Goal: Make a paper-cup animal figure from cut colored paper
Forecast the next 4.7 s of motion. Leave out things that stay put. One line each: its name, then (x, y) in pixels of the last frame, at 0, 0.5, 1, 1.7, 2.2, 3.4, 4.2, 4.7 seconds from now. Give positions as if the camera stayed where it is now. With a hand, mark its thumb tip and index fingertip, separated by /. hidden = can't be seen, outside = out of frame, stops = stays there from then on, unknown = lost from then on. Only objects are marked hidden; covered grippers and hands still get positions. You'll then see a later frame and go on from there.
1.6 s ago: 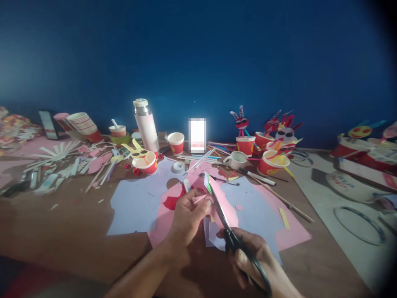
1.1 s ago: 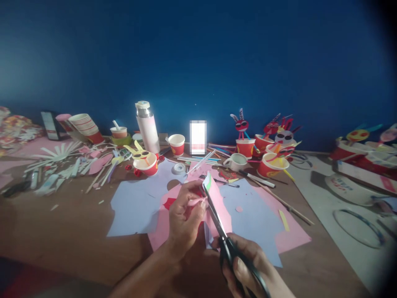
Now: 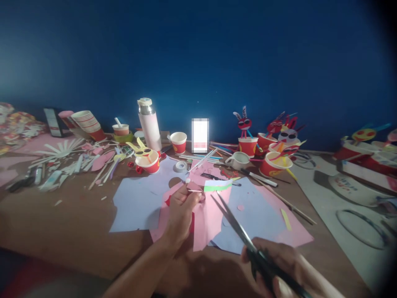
black-handled scissors: (251, 248) (240, 239) (242, 239) (237, 236) (230, 228) stops
pink paper sheet with green stripe: (211, 214) (212, 212) (217, 221) (226, 217) (222, 215) (224, 217) (227, 218) (221, 212)
left hand: (200, 194)/(200, 199) (202, 192)/(202, 198) (202, 191)/(202, 196) (203, 190)/(204, 198) (207, 192)/(210, 198) (209, 198)/(211, 204) (209, 199)/(211, 203) (214, 199)/(213, 197)
right hand: (271, 280)/(241, 263) (243, 261)/(234, 256) (252, 262)/(237, 260) (247, 258)/(232, 255) (234, 242)/(224, 242) (244, 249)/(221, 239) (242, 252)/(220, 239) (236, 248)/(221, 236)

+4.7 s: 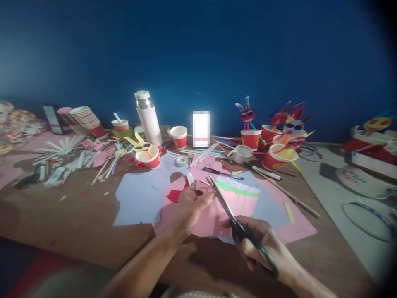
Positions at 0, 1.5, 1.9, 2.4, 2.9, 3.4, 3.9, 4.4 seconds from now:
black-handled scissors: (235, 223) (251, 231) (249, 228) (242, 221) (239, 221) stops
pink paper sheet with green stripe: (223, 206) (222, 220) (222, 220) (223, 219) (221, 213) (224, 218) stops
left hand: (215, 193)/(214, 191) (216, 201)/(212, 202) (216, 203)/(210, 207) (217, 198)/(217, 199) (209, 186)/(210, 190) (212, 192)/(211, 197) (213, 194)/(211, 201) (213, 195)/(211, 203)
right hand: (238, 242)/(222, 230) (250, 249)/(240, 235) (248, 248)/(241, 240) (248, 237)/(239, 235) (238, 239)/(232, 229) (239, 239)/(235, 233) (240, 237)/(240, 238) (243, 239)/(233, 236)

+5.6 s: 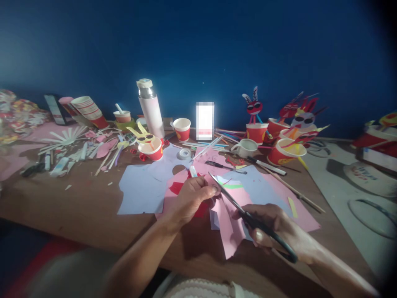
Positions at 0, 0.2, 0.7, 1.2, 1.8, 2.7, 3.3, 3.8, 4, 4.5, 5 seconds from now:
right hand: (246, 237)/(238, 227) (246, 237)/(235, 223) (246, 228)/(230, 215) (243, 230)/(229, 217) (245, 230)/(231, 218) (244, 234)/(231, 219) (247, 234)/(232, 218) (243, 235)/(231, 220) (244, 234)/(232, 222) (242, 230)/(230, 220) (242, 230)/(232, 220)

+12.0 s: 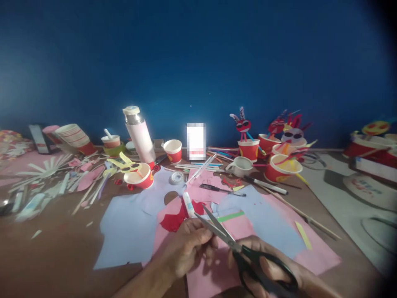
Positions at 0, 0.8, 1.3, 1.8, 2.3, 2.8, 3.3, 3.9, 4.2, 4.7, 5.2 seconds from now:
black-handled scissors: (238, 248) (286, 229) (302, 234) (286, 234) (295, 235) stops
pink paper sheet with green stripe: (218, 257) (217, 262) (217, 262) (217, 262) (217, 262) (217, 262) (217, 262) (216, 255) (216, 237) (158, 231) (164, 227)
small pink paper cutout: hidden (200, 207) (210, 221) (210, 221) (214, 235) (223, 241) (248, 227) (248, 253) (247, 252) (247, 249) (247, 243)
left hand: (214, 230)/(215, 242) (196, 208)/(199, 202) (208, 218)/(207, 219) (209, 221)/(209, 220) (216, 228)/(217, 223) (226, 238)/(228, 237) (197, 218)/(202, 219) (209, 230)/(207, 223) (198, 219)/(197, 220) (140, 225)/(138, 222) (147, 219)/(146, 206)
right hand: (259, 263)/(233, 271) (289, 245)/(271, 208) (318, 248)/(298, 224) (297, 245)/(286, 234) (227, 245)/(217, 244) (233, 252)/(226, 248) (251, 230)/(248, 237) (255, 257)/(249, 260) (255, 256)/(248, 260) (254, 248)/(248, 253) (254, 245)/(248, 247)

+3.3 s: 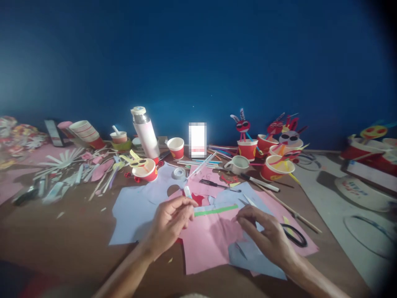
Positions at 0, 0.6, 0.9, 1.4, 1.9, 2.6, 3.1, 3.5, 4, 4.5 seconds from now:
pink paper sheet with green stripe: (210, 238) (210, 239) (211, 225) (162, 217) (167, 215) stops
small pink paper cutout: (238, 218) (236, 238) (236, 237) (236, 235) (236, 231) (238, 214) (230, 232) (212, 215) (211, 213) (208, 212)
left hand: (195, 207)/(199, 209) (205, 219)/(204, 214) (196, 209)/(195, 210) (148, 212)/(146, 209) (153, 207)/(152, 197) (222, 216)/(224, 221) (231, 233)/(229, 239) (214, 216)/(212, 221) (209, 215)/(208, 218) (209, 212)/(207, 214)
right hand: (240, 220)/(237, 225) (242, 241)/(237, 244) (242, 241)/(236, 243) (241, 235)/(237, 238) (242, 233)/(238, 234) (238, 211)/(237, 219) (233, 233)/(232, 239) (260, 209)/(257, 213) (244, 214)/(241, 216) (245, 215)/(240, 214)

